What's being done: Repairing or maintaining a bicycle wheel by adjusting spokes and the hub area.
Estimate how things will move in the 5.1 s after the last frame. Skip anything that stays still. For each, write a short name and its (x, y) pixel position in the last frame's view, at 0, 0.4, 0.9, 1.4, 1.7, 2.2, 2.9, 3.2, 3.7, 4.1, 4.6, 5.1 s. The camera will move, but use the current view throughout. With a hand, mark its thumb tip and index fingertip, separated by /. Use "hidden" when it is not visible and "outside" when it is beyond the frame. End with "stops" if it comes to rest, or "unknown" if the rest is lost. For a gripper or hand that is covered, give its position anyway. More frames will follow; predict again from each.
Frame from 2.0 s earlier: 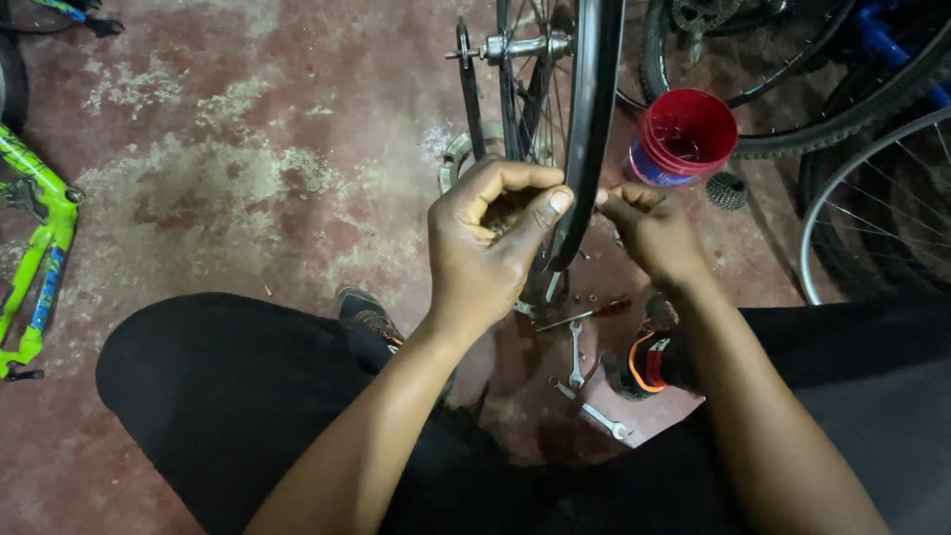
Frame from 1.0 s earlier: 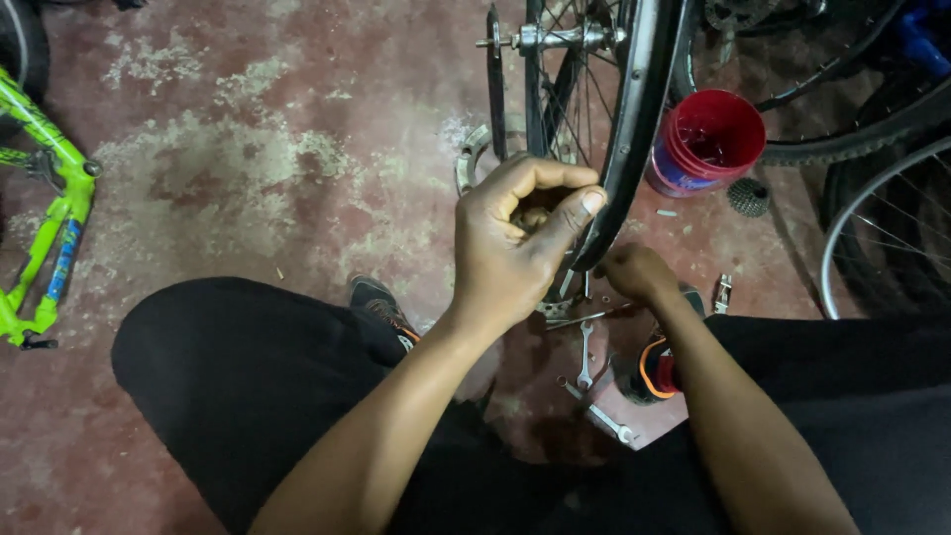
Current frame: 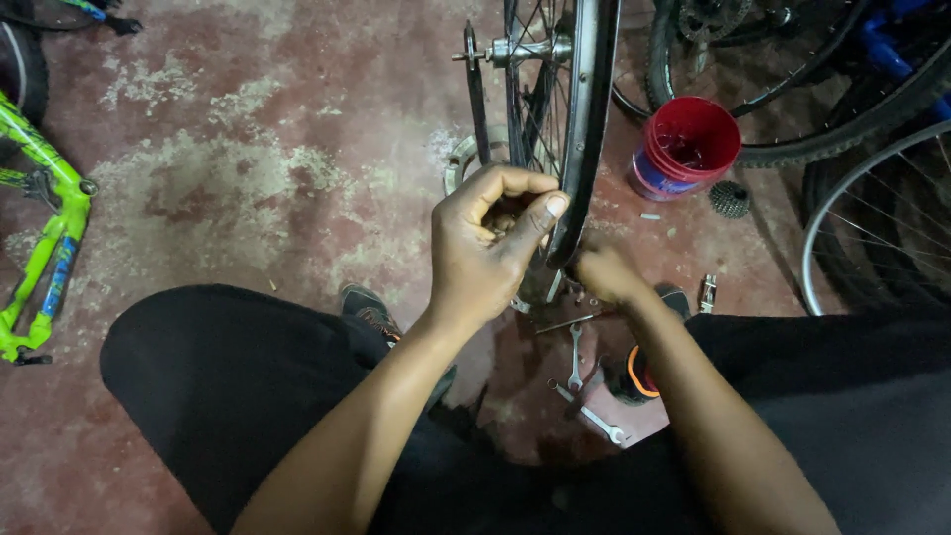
black spoked bicycle wheel: (566, 101) (566, 99) (563, 102) (566, 104) (561, 112) (557, 125) (544, 125) (596, 115) (567, 116) stops
left hand: (560, 197)/(553, 187) (565, 204)/(558, 193) (563, 201)/(556, 191) (533, 192)/(531, 185) (530, 193)/(532, 189) (528, 197)/(535, 205) (531, 206)/(547, 212) (506, 127)/(553, 125) (564, 158)/(559, 143) (562, 183)/(560, 166) (561, 186)/(556, 170) (531, 153)/(537, 148)
right hand: (563, 250)/(559, 249) (631, 199)/(606, 201) (577, 240)/(573, 248) (582, 236)/(571, 241) (583, 235)/(581, 232) (581, 264)/(586, 261) (589, 222)/(589, 228) (590, 216)/(590, 230) (603, 227)/(605, 222) (601, 236)/(608, 230) (597, 237)/(603, 236) (583, 234)/(588, 235)

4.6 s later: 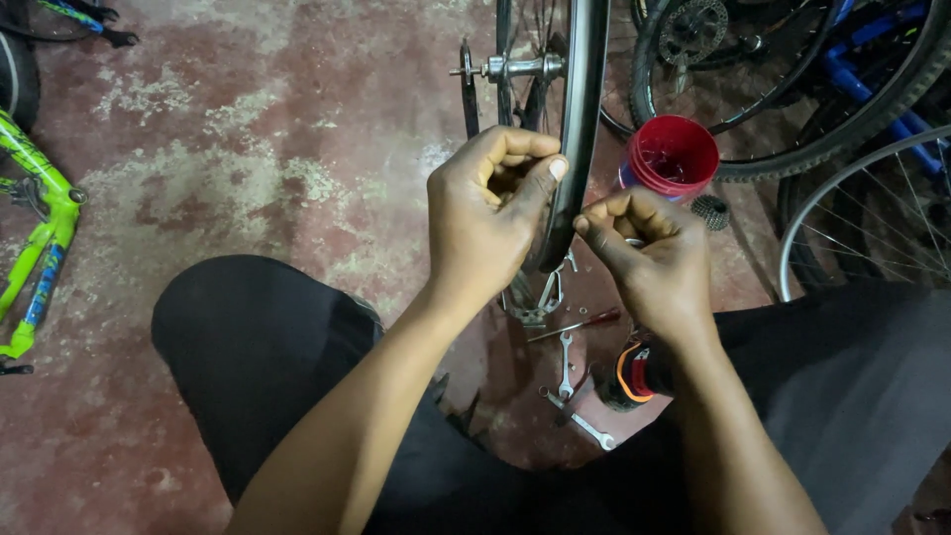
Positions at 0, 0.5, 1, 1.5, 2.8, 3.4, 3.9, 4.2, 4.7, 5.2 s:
black spoked bicycle wheel: (559, 104) (557, 109) (554, 111) (552, 107) (553, 111) (550, 112) (559, 118) (532, 125) (547, 103) (525, 127)
small metal spoke wrench: (635, 242) (633, 242) (629, 248) (628, 254) (628, 250) (626, 252) (588, 282) (570, 296) (546, 315) (540, 320)
left hand: (558, 171)/(553, 155) (530, 146)/(534, 142) (516, 154)/(528, 204) (462, 108)/(481, 107) (488, 107)/(503, 137) (490, 124)/(506, 150) (494, 160)/(500, 181) (499, 155)/(496, 197) (462, 54)/(496, 85) (471, 111)/(494, 143)
right hand: (587, 228)/(593, 226) (575, 224)/(579, 225) (571, 230)/(577, 231) (582, 237)/(587, 239) (573, 233)/(575, 233) (567, 235)/(571, 230) (561, 292)/(567, 258) (525, 311)/(539, 267) (522, 302)/(534, 262) (516, 309)/(530, 271)

